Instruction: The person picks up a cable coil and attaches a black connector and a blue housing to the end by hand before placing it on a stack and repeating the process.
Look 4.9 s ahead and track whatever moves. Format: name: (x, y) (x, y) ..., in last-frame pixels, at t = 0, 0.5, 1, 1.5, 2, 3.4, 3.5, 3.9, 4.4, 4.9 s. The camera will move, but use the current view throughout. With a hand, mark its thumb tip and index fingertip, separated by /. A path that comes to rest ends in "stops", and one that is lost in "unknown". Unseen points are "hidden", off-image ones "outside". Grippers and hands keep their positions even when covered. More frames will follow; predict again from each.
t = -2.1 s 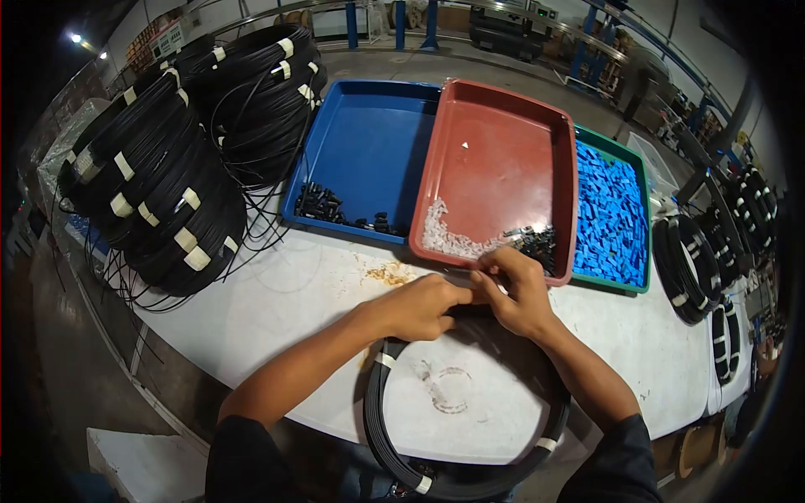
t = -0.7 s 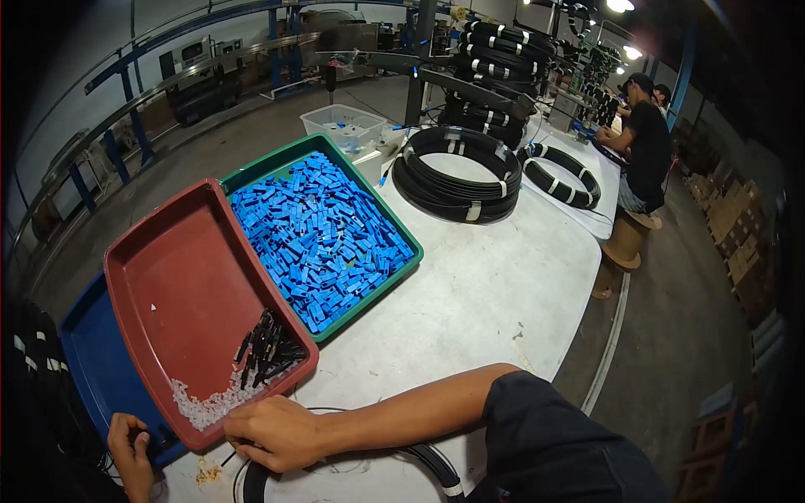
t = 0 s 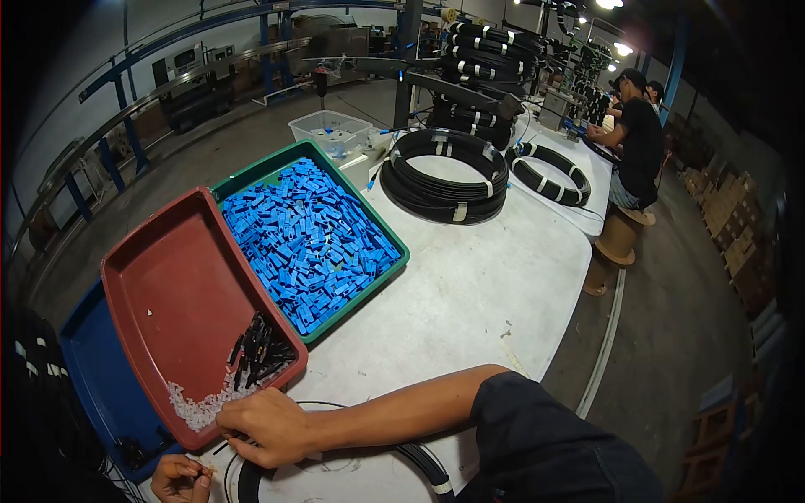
black cable coil: (346, 483) (347, 483) (346, 484) (345, 485) (346, 485) outside outside outside outside outside
small black connector boot: (199, 470) (209, 462) (216, 462) (226, 462) (218, 456) hidden hidden hidden hidden hidden
black connector: hidden hidden hidden hidden hidden hidden hidden (205, 347) (228, 342) (213, 336)
left hand: (204, 478)/(194, 471) (217, 471)/(209, 463) (217, 470)/(207, 461) (227, 471)/(220, 463) (212, 465)/(205, 456) (234, 384)/(229, 375) (228, 370)/(224, 359) (201, 357)/(197, 347) (224, 346)/(225, 330) (209, 339)/(207, 318)
right hand: (241, 442)/(239, 434) (239, 447)/(236, 437) (241, 451)/(238, 443) (240, 457)/(238, 449) (237, 451)/(234, 441) (254, 464)/(241, 459) (255, 466)/(241, 459) (255, 465)/(239, 458) (256, 470)/(245, 460) (265, 472)/(245, 460)

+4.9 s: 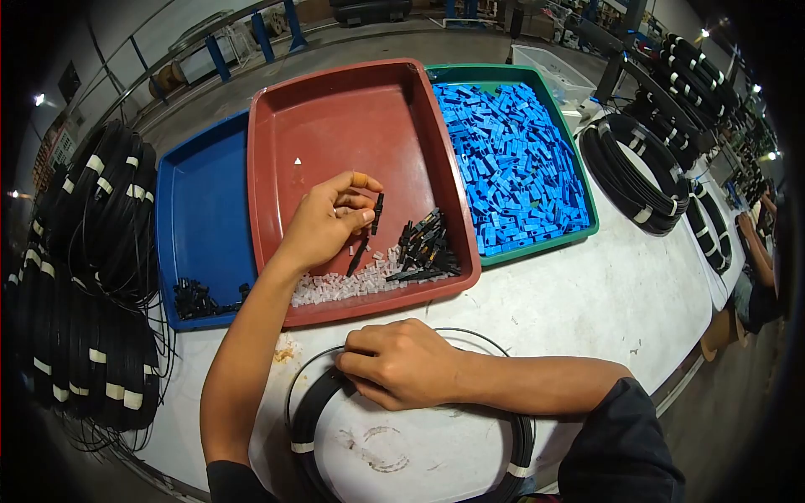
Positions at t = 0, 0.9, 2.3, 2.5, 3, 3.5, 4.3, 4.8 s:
black cable coil: (411, 446) (409, 464) (407, 461) (406, 462) (405, 463) (405, 463) (406, 462) (404, 469)
black connector: (376, 214) (354, 268) (379, 368) (380, 373) (382, 376) (390, 376) (387, 391) (378, 389)
black connector: (357, 257) hidden (347, 285) stops
left hand: (370, 215)/(377, 192) (351, 279)/(341, 261) (380, 377)/(377, 355) (383, 381)/(382, 359) (386, 384)/(389, 366) (386, 384)/(382, 375) (384, 394)/(380, 394) (377, 394)/(372, 384)
right hand: (362, 384)/(348, 364) (385, 359)/(381, 347) (420, 367)/(409, 359) (417, 370)/(410, 362) (415, 374)/(413, 366) (410, 376)/(409, 366) (408, 389)/(407, 381) (425, 382)/(414, 373)

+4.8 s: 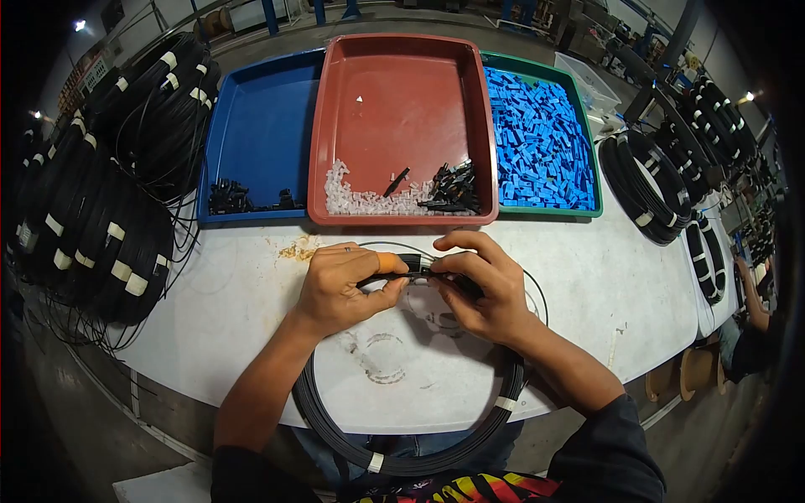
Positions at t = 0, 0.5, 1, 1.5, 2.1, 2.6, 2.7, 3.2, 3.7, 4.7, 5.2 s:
black cable coil: (407, 365) (410, 364) (410, 364) (409, 364) (410, 364) (409, 364) (409, 364) (410, 364) (409, 364) (402, 358) (397, 344)
black connector: (402, 277) (401, 287) (420, 281) (422, 281) (423, 280) (420, 282) (422, 284) (407, 276) (405, 276) (411, 285) (415, 288)
left hand: (399, 283)/(399, 269) (410, 297)/(408, 282) (408, 291)/(405, 284) (411, 294)/(410, 289) (411, 292)/(409, 290) (409, 293)/(410, 291) (412, 292)/(414, 282) (400, 281)/(406, 250) (400, 281)/(406, 250) (340, 191)/(348, 180) (356, 192)/(365, 186)
right hand: (443, 281)/(439, 261) (441, 288)/(429, 272) (442, 288)/(434, 271) (442, 285)/(432, 272) (446, 289)/(433, 273) (440, 294)/(426, 279) (443, 294)/(426, 278) (449, 294)/(423, 275) (454, 291)/(420, 273) (446, 306)/(422, 272) (448, 303)/(425, 274)

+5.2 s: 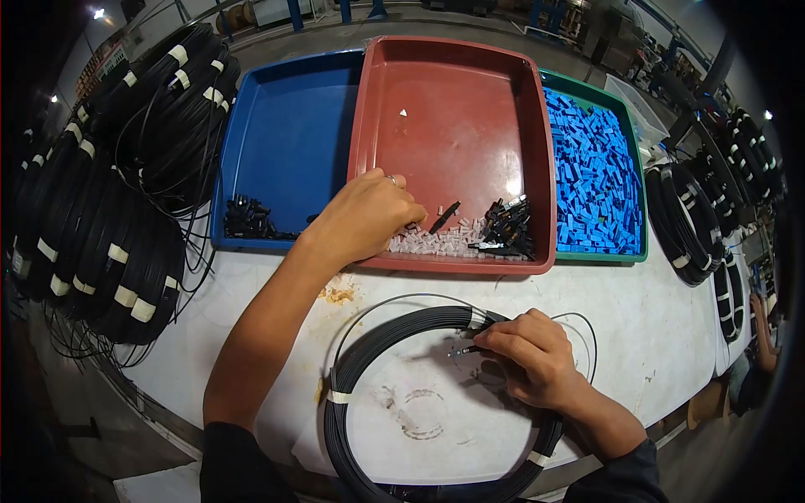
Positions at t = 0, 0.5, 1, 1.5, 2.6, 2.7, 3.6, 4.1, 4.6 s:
black cable coil: (443, 409) (447, 418) (452, 435) (452, 434) (453, 432) (453, 431) stops
black connector: (465, 350) (463, 349) (486, 329) (474, 340) (475, 346) (473, 344) (466, 366) stops
small clear plastic cap: hidden hidden (447, 310) (459, 338) (465, 346) (464, 347) hidden hidden hidden
left hand: (399, 227)/(410, 220) (406, 223)/(421, 220) (437, 317)/(438, 307) (446, 343)/(449, 336) (452, 354)/(464, 333) (453, 356)/(466, 333) (448, 387)/(452, 368) (447, 385)/(449, 369) (444, 387)/(446, 368)
right hand: (497, 364)/(480, 339) (498, 367)/(482, 341) (505, 336)/(503, 323) (499, 342)/(497, 330) (501, 348)/(495, 339) (501, 342)/(494, 332) (498, 366)/(485, 359) (490, 368)/(482, 359) (492, 371)/(481, 360)

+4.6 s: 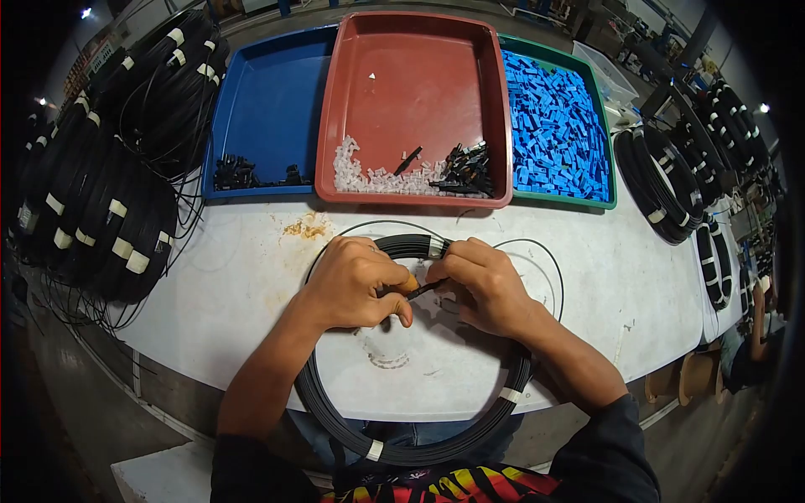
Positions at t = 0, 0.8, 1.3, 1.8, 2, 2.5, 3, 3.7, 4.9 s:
black cable coil: (413, 350) (438, 354) (435, 334) (440, 324) (440, 326) (433, 338) (412, 358) (410, 352) (414, 350)
black connector: (424, 289) (407, 289) hidden hidden hidden (404, 292) (411, 258) (417, 263) (421, 267)
left hand: (406, 311)/(405, 288) (425, 323)/(402, 271) (524, 199)/(522, 185) (552, 155)/(567, 163) (548, 153)/(564, 164) (527, 146)/(542, 141) (379, 248)/(389, 233) (404, 270)/(405, 254) (407, 274)/(408, 258)
right hand: (452, 296)/(437, 278) (441, 299)/(423, 278) (423, 311)/(421, 298) (426, 309)/(415, 295) (427, 308)/(415, 296) (437, 309)/(425, 288) (434, 273)/(435, 255) (452, 279)/(428, 267) (455, 290)/(426, 264)

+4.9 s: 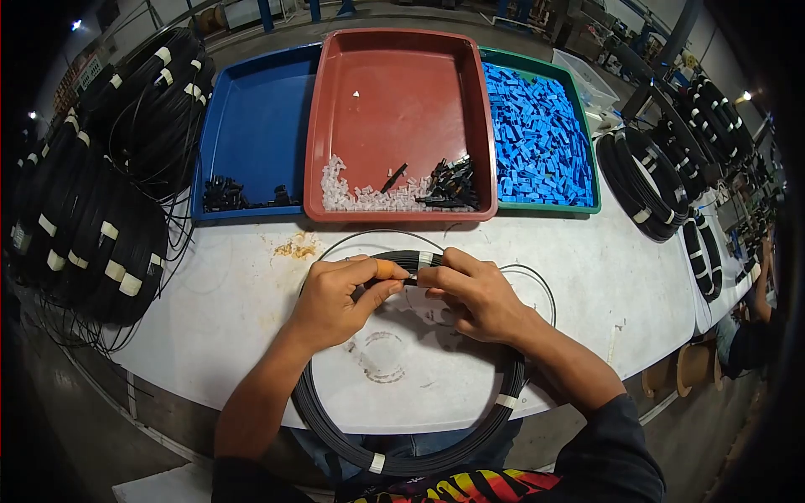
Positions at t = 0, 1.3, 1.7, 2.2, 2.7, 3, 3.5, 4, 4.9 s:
black connector: (411, 282) (415, 296) (414, 289) (421, 266) (411, 264) (419, 268) (424, 270) (420, 275) (417, 280)
blue connector housing: hidden hidden hidden (381, 273) (380, 266) (388, 267) (388, 270) (397, 278) (393, 281)
left hand: (398, 290)/(399, 274) (402, 293)/(410, 284) (402, 289)/(410, 278) (394, 281)/(379, 258) (386, 279)/(375, 253) (387, 276)/(378, 253) (389, 279)/(380, 256) (398, 289)/(392, 266) (398, 295)/(393, 265)
right hand: (446, 303)/(416, 279) (424, 310)/(416, 292) (424, 310)/(419, 289) (435, 284)/(436, 269) (444, 275)/(434, 259) (442, 278)/(441, 258) (438, 276)/(448, 261) (448, 277)/(447, 271) (438, 290)/(435, 275)

